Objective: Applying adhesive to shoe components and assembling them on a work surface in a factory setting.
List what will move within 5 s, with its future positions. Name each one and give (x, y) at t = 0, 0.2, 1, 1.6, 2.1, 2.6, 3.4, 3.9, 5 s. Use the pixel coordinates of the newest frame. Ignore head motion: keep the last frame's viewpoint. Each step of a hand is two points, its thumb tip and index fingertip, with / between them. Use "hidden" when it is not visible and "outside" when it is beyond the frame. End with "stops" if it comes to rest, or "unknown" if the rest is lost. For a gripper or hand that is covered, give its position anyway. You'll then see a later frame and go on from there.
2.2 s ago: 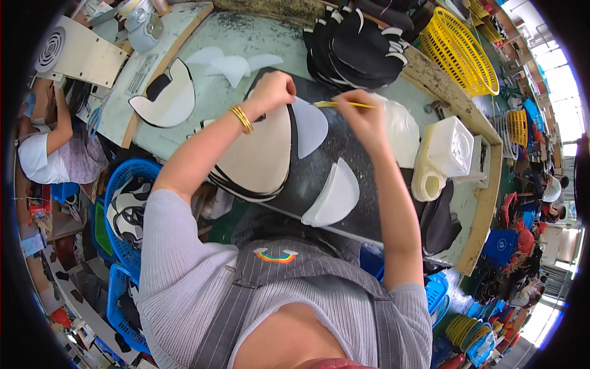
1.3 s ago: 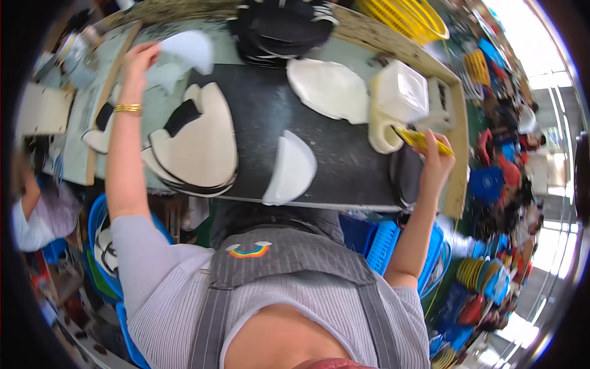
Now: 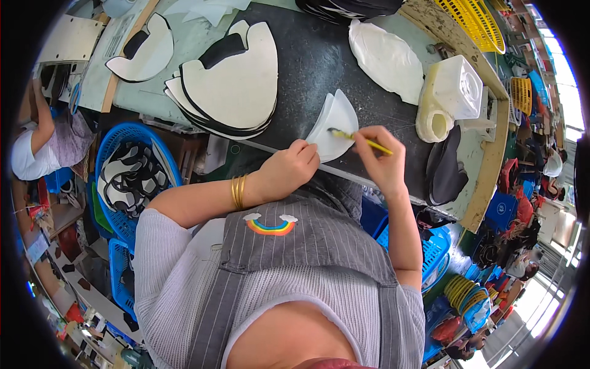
yellow glue brush: (361, 140) (405, 151) (328, 36) (459, 129) (409, 127) (366, 123) (365, 146) (459, 136) (422, 104)
translucent half-moon toe piece: (336, 129) (336, 129) (314, 52) (296, 13) hidden hidden hidden hidden hidden
translucent half-moon toe piece: hidden hidden (334, 128) (334, 128) (334, 128) (334, 128) (340, 127) (337, 52) (318, 46)
left hand: (306, 168)/(312, 159) (305, 155)/(304, 149) (284, 33)/(285, 30) (253, 1)/outside (299, 139)/(308, 130) (316, 159)/(325, 146) (305, 157)/(309, 148) (292, 30)/(294, 31) (289, 28)/(287, 17)
right hand: (357, 135)/(359, 137) (411, 144)/(406, 144) (321, 34)/(325, 37) (467, 121)/(461, 121) (415, 112)/(407, 118) (365, 108)/(366, 113) (360, 144)/(363, 143) (469, 126)/(462, 128) (427, 97)/(420, 98)

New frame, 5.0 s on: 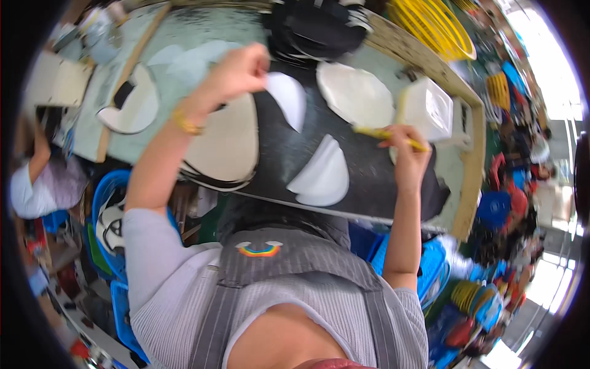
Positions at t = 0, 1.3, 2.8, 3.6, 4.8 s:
yellow glue brush: (391, 137) (344, 210) (295, 86) (440, 161) (337, 183)
translucent half-moon toe piece: (325, 175) (325, 175) (290, 111) (267, 79) hidden
left hand: (261, 80)/(259, 68) (289, 209)/(298, 200) (265, 85)/(265, 74) (228, 56)/(220, 49) (286, 201)/(293, 191)
right hand: (395, 129)/(389, 131) (339, 202)/(338, 204) (284, 84)/(289, 85) (448, 153)/(441, 154) (331, 178)/(332, 179)

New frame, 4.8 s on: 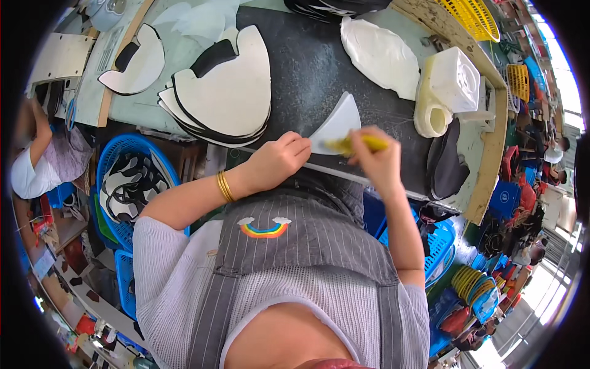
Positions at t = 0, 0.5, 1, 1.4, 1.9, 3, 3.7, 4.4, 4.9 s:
yellow glue brush: (356, 144) (465, 138) (422, 100) (314, 26) (341, 95) (365, 124) (344, 140) (387, 83) (350, 72)
translucent half-moon toe piece: (339, 126) (346, 122) (320, 59) (302, 59) (310, 60) hidden hidden hidden hidden
translucent half-moon toe piece: hidden hidden (335, 126) (335, 126) (335, 126) (335, 126) (335, 126) (321, 89) (321, 92)
left hand: (299, 161)/(307, 150) (308, 136)/(307, 132) (285, 37)/(286, 37) (274, 35)/(275, 29) (288, 35)/(285, 26) (298, 162)/(308, 148) (296, 159)/(302, 151) (290, 60)/(288, 49) (293, 58)/(294, 51)
right hand: (349, 137)/(351, 138) (477, 129)/(469, 129) (435, 86)/(424, 88) (304, 15)/(309, 20) (334, 86)/(335, 90) (361, 112)/(362, 116) (340, 130)/(339, 136) (393, 72)/(387, 74) (340, 61)/(342, 68)

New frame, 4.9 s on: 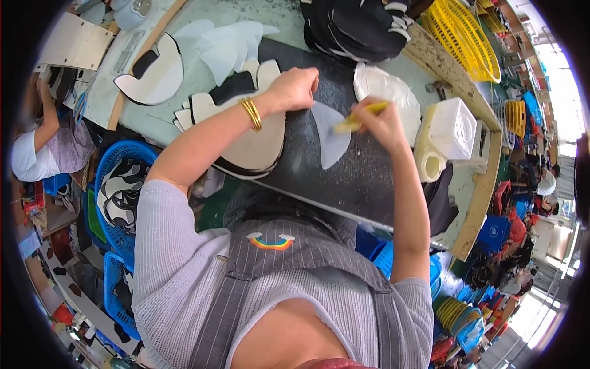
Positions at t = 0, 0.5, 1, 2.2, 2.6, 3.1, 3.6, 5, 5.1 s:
yellow glue brush: (360, 116) (390, 175) (334, 74) (410, 181) (404, 164) (421, 178) (416, 177) hidden hidden
translucent half-moon toe piece: (331, 133) (339, 112) (231, 52) hidden hidden hidden hidden hidden hidden
white plastic glue dispenser pot: (445, 137) (445, 137) (445, 137) (445, 137) (438, 134) (441, 140) (439, 134) (458, 121) (459, 119)
translucent squeeze bottle: (472, 162) (472, 162) (472, 162) (472, 162) (472, 162) (472, 162) (460, 161) (486, 150) (489, 144)
left hand: (309, 97)/(311, 90) (322, 93)/(312, 76) (230, 38)/(229, 31) (451, 135)/(456, 108) (457, 146)/(465, 113) (461, 150)/(468, 118) (440, 145)/(465, 118) (425, 111)/(434, 81) (364, 108)/(373, 79)
right hand: (353, 108)/(353, 114) (393, 171)/(387, 172) (334, 68)/(338, 71) (412, 193)/(419, 178) (395, 185)/(403, 176) (409, 187)/(425, 180) (461, 148)/(467, 145) (495, 132)/(484, 132) (504, 132)/(493, 126)

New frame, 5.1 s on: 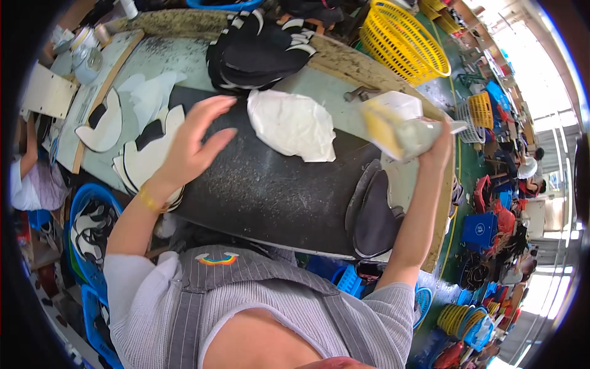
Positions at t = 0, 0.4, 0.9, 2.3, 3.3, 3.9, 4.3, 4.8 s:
white plastic glue dispenser pot: (391, 120) (423, 123) (408, 117) stops
translucent squeeze bottle: (421, 136) (447, 122) (433, 106) stops
left hand: (230, 133)/(232, 103) (182, 213)/(169, 185) (161, 209)/(150, 186) (224, 243)/(216, 222) (217, 236)/(205, 216) (213, 229)/(203, 210) (211, 229)/(197, 209) (249, 120)/(245, 95)
right hand: (445, 118)/(430, 117) (470, 122)/(453, 108) (438, 129)/(433, 125) (222, 203)/(234, 156) (186, 184)/(196, 137) (234, 230)/(244, 182) (201, 127)/(214, 88) (231, 280)/(239, 237)

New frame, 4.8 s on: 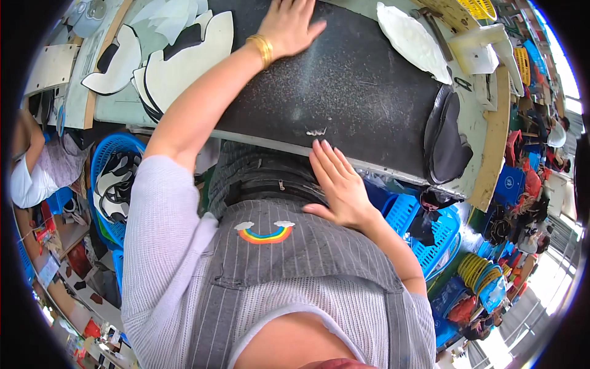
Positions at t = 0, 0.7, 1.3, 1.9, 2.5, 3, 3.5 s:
left hand: (329, 22)/outside (259, 124)/(247, 92) (332, 99)/(325, 61) (408, 181)/(428, 157) (395, 177)/(393, 203) (401, 220)/(401, 243) (398, 184)/(406, 181)
right hand: (305, 210)/(315, 156) (287, 170)/(298, 109) (322, 209)/(332, 174) (408, 187)/(398, 155) (345, 233)/(348, 224) (347, 248)/(371, 237) (399, 195)/(402, 183)

